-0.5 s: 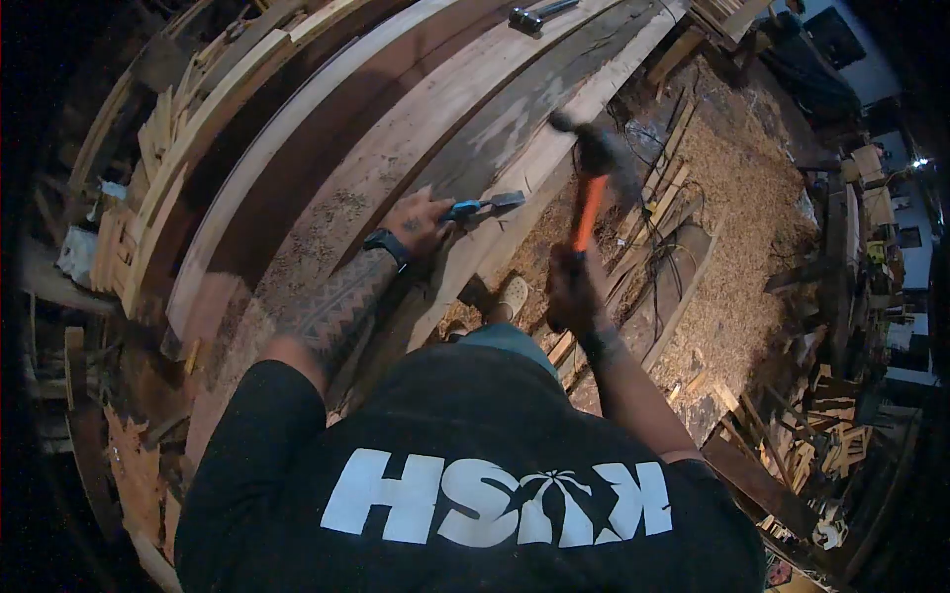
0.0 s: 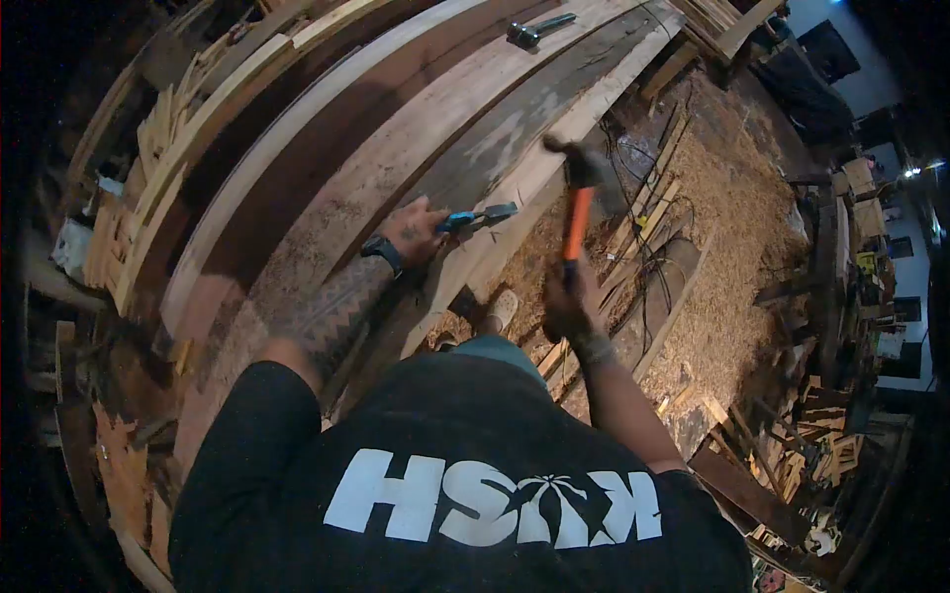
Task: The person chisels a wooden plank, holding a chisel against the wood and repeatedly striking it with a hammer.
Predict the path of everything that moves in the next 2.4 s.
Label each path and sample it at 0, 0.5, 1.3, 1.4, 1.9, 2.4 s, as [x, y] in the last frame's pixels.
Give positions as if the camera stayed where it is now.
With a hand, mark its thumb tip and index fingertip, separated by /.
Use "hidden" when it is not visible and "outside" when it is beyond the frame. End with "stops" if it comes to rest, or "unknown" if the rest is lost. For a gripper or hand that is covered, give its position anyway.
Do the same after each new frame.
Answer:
orange-handled claw hammer: [577, 215] [531, 240] [540, 317] [540, 325] [543, 359] hidden
blue-handled chisel: [471, 218] [470, 220] [400, 207] [397, 210] [413, 190] [446, 166]
left hand: [442, 234]/[446, 215] [445, 237]/[453, 219] [389, 200]/[383, 189] [393, 187]/[382, 178] [438, 175]/[439, 176] [477, 177]/[473, 167]
right hand: [545, 264]/[549, 264] [531, 273]/[537, 277] [569, 433]/[576, 435] [566, 431]/[573, 434] [551, 388]/[557, 388] [574, 435]/[578, 437]

